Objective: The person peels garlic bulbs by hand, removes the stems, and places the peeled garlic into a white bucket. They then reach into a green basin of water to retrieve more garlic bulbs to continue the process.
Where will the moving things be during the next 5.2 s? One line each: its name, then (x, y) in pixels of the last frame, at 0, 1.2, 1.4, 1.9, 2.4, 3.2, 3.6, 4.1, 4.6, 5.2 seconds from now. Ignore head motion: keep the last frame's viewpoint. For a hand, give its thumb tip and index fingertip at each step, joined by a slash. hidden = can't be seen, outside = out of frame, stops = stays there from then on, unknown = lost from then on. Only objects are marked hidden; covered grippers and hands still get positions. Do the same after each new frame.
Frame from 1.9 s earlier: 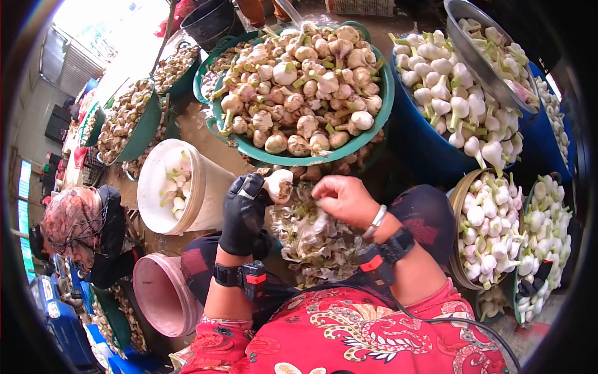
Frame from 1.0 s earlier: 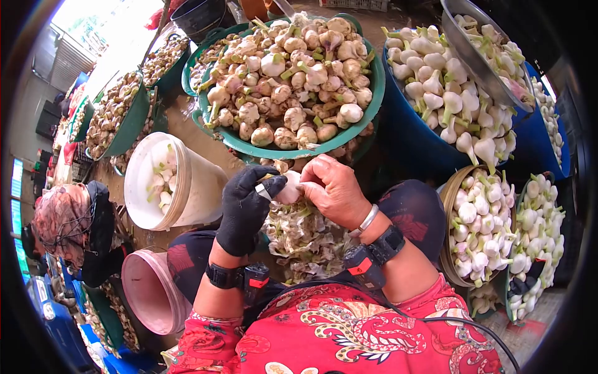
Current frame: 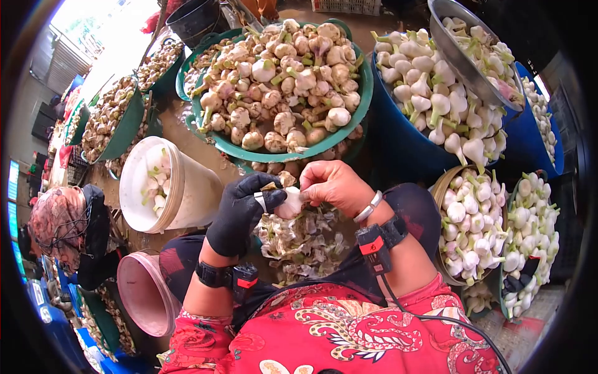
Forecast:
garlic bulb: (289, 202) (278, 192) (279, 199) (276, 193) (276, 198) (287, 205) (282, 211) (248, 194) (148, 166) hidden
left hand: (278, 195)/(278, 185) (271, 202)/(262, 198) (272, 212)/(263, 207) (277, 209)/(267, 204) (257, 208)/(252, 188) (262, 208)/(266, 201) (255, 213)/(262, 198) (243, 207)/(245, 201) (146, 169)/(143, 159) (266, 138)/(267, 130)
right hand: (302, 194)/(304, 190) (297, 198)/(298, 197) (300, 189)/(297, 186) (293, 196)/(295, 195) (281, 209)/(272, 179) (288, 206)/(275, 193) (285, 205)/(276, 196) (300, 189)/(287, 168) (307, 167)/(302, 175) (311, 164)/(305, 158)

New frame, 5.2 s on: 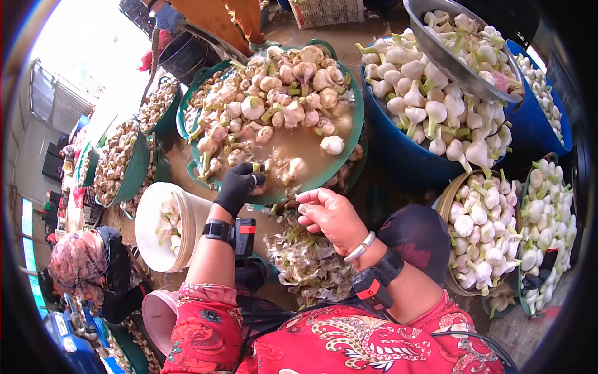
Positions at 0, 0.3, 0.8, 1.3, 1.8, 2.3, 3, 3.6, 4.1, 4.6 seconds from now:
garlic bulb: (257, 183) (276, 215) (285, 225) (290, 229) (286, 236) (271, 255) (255, 252) (245, 255) (263, 265) (245, 239)
left hand: (262, 179)/(263, 170) (258, 213)/(263, 200) (254, 230)/(263, 216) (269, 232)/(275, 222) (267, 243)/(271, 235) (251, 248)/(253, 237) (224, 262)/(232, 245) (220, 260)/(225, 249) (250, 266)/(245, 256) (243, 250)/(238, 234)
right hand: (303, 207)/(298, 201) (273, 238)/(277, 192) (287, 236)/(281, 213) (294, 226)/(280, 219) (290, 244)/(274, 226) (282, 245)/(275, 238) (264, 255)/(259, 245) (268, 265)/(263, 258) (277, 264)/(273, 261) (281, 268)/(283, 268)

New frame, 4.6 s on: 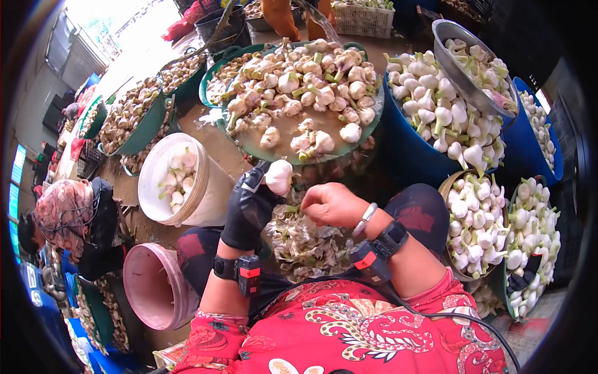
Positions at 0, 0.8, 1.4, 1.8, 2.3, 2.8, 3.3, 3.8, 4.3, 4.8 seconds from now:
garlic bulb: (278, 177) (299, 160) (185, 149) hidden hidden hidden hidden hidden hidden hidden
garlic bulb: (270, 137) (270, 137) (270, 137) (276, 128) (291, 158) (305, 177) (308, 194) (298, 198) (275, 180) (295, 184)
left hand: (275, 186)/(276, 167) (294, 172)/(301, 159) (180, 158)/(178, 147) (287, 143)/(293, 135) (278, 146)/(283, 141) (283, 169)/(293, 172) (282, 180)/(289, 169) (281, 187)/(287, 177) (259, 180)/(262, 166) (280, 175)/(286, 163)
right hand: (306, 210)/(306, 212) (315, 173)/(314, 164) (333, 160)/(332, 167) (326, 166)/(323, 161) (300, 170)/(309, 144) (305, 181)/(307, 158) (320, 170)/(299, 183) (311, 179)/(294, 185) (328, 162)/(323, 156) (308, 180)/(307, 168)

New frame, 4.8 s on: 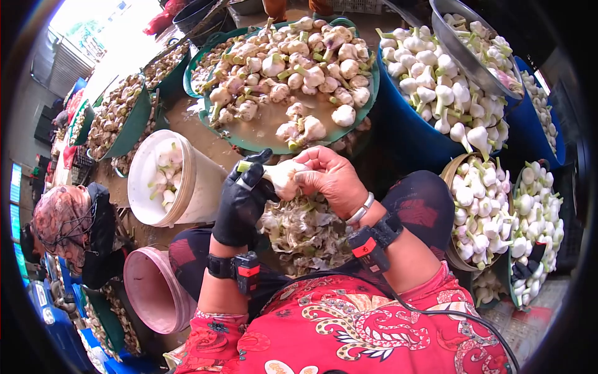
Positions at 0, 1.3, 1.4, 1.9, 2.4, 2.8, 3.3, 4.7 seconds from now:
garlic bulb: (285, 179) (287, 181) (288, 180) (263, 164) (284, 169) (293, 161) (296, 168) hidden
left hand: (265, 172)/(271, 158) (283, 194)/(276, 168) (282, 193)/(277, 169) (244, 167)/(251, 156) (261, 172)/(272, 166) (278, 174)/(276, 162) (270, 177)/(273, 167) (317, 143)/(312, 115)
right hand: (298, 176)/(296, 161) (300, 175)/(305, 169) (302, 168)/(307, 165) (307, 174)/(307, 172) (328, 148)/(327, 142) (302, 168)/(308, 166) (319, 160)/(317, 164) (323, 177)/(321, 175)

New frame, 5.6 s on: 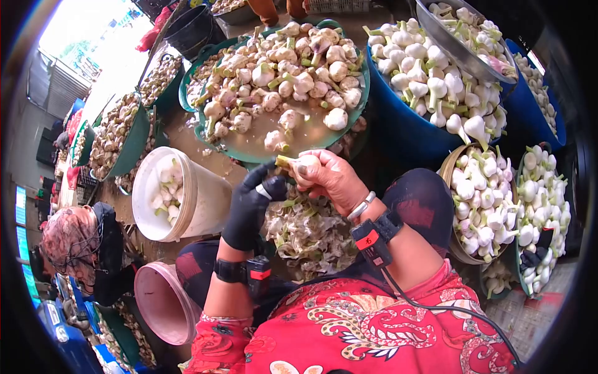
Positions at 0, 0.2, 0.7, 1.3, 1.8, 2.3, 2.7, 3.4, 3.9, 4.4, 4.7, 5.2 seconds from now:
garlic bulb: (306, 169) (299, 174) (300, 183) (302, 197) (302, 203) (261, 181) (280, 192) (274, 188) (278, 199) (222, 178) hidden hidden
garlic bulb: (275, 141) (275, 141) (275, 141) (275, 141) (275, 141) (275, 141) (275, 141) (275, 141) (275, 141) (275, 141) (275, 141) (256, 138)
left hand: (274, 178)/(279, 167) (291, 181)/(290, 163) (271, 179)/(279, 170) (276, 194)/(280, 179) (276, 201)/(278, 178) (253, 192)/(253, 173) (258, 185)/(265, 178) (256, 188)/(260, 176) (263, 191)/(267, 183) (218, 197)/(209, 186) (196, 176)/(191, 161) (252, 151)/(250, 143)
right hand: (305, 167)/(301, 158) (292, 188)/(295, 156) (302, 178)/(291, 163) (300, 175)/(289, 193) (298, 180)/(285, 191) (294, 208)/(290, 207) (290, 192)/(287, 175) (300, 191)/(302, 185) (297, 202)/(304, 199) (335, 154)/(336, 151) (301, 186)/(299, 185) (302, 176)/(298, 162)

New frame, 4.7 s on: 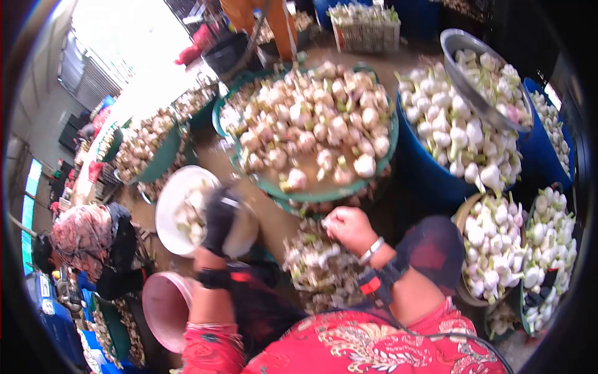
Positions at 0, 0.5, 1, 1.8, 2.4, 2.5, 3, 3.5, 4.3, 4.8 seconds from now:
garlic bulb: (296, 179) (293, 179) (327, 225) (324, 239) (322, 248) (323, 250) (284, 228) (288, 225) (310, 236) (301, 219)
left hand: (230, 203)/(227, 188) (286, 187)/(284, 180) (290, 223)/(298, 218) (306, 237)/(311, 229) (308, 244)/(310, 232) (309, 245)/(310, 237) (262, 222)/(268, 222) (288, 232)/(285, 219) (297, 235)/(298, 229) (292, 234)/(299, 228)
right hand: (329, 225)/(326, 224) (330, 217)/(328, 204) (333, 210)/(321, 204) (330, 215)/(317, 224) (320, 226)/(314, 232) (319, 225)/(316, 228) (329, 229)/(325, 229) (313, 235)/(313, 219) (323, 243)/(325, 240) (320, 229)/(317, 214)

